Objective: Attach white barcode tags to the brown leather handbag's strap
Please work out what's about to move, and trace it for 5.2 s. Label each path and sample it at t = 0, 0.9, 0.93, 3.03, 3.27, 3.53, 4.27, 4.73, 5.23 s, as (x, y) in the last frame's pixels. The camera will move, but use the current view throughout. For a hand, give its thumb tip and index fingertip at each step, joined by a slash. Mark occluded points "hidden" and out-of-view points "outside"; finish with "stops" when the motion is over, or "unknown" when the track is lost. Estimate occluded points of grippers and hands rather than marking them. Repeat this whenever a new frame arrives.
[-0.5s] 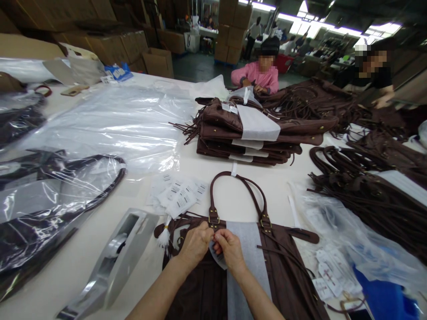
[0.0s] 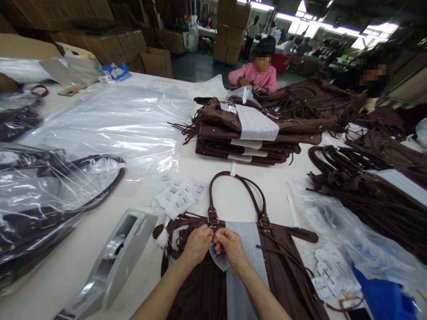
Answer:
long grey-white barcode tag: (218, 256) (216, 256) (216, 256) hidden hidden (210, 246) stops
white barcode hang tag with string: hidden hidden hidden hidden hidden (343, 276) outside outside outside

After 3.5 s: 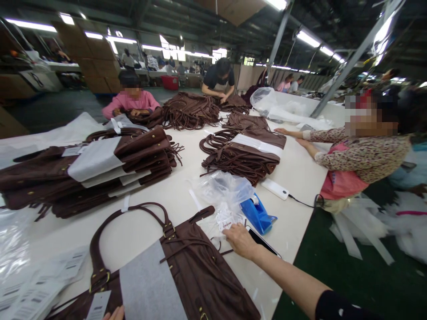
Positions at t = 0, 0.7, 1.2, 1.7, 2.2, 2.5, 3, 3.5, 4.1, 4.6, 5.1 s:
white barcode hang tag with string: (225, 227) (199, 307) outside outside outside (114, 289) hidden hidden hidden outside outside
right hand: (230, 239)/(225, 237) (201, 319)/(196, 289) outside outside (84, 315)/outside (105, 275)/(107, 284) (107, 280)/(109, 287) (109, 278)/(111, 287) (98, 282)/(104, 286) (91, 287)/(88, 295) (67, 299)/(66, 305)

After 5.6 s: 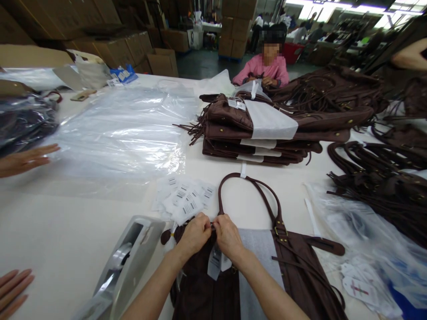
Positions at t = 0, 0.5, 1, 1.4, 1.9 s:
white barcode hang tag with string: (225, 260) (230, 256) (236, 261) (224, 259) (214, 251)
left hand: (208, 227)/(209, 230) (212, 228)/(207, 229) (214, 241)/(211, 243) (218, 266)/(218, 265) (222, 275)/(222, 261)
right hand: (218, 223)/(214, 226) (226, 246)/(225, 230) (229, 251)/(227, 238) (222, 253)/(225, 248) (220, 245)/(217, 247)

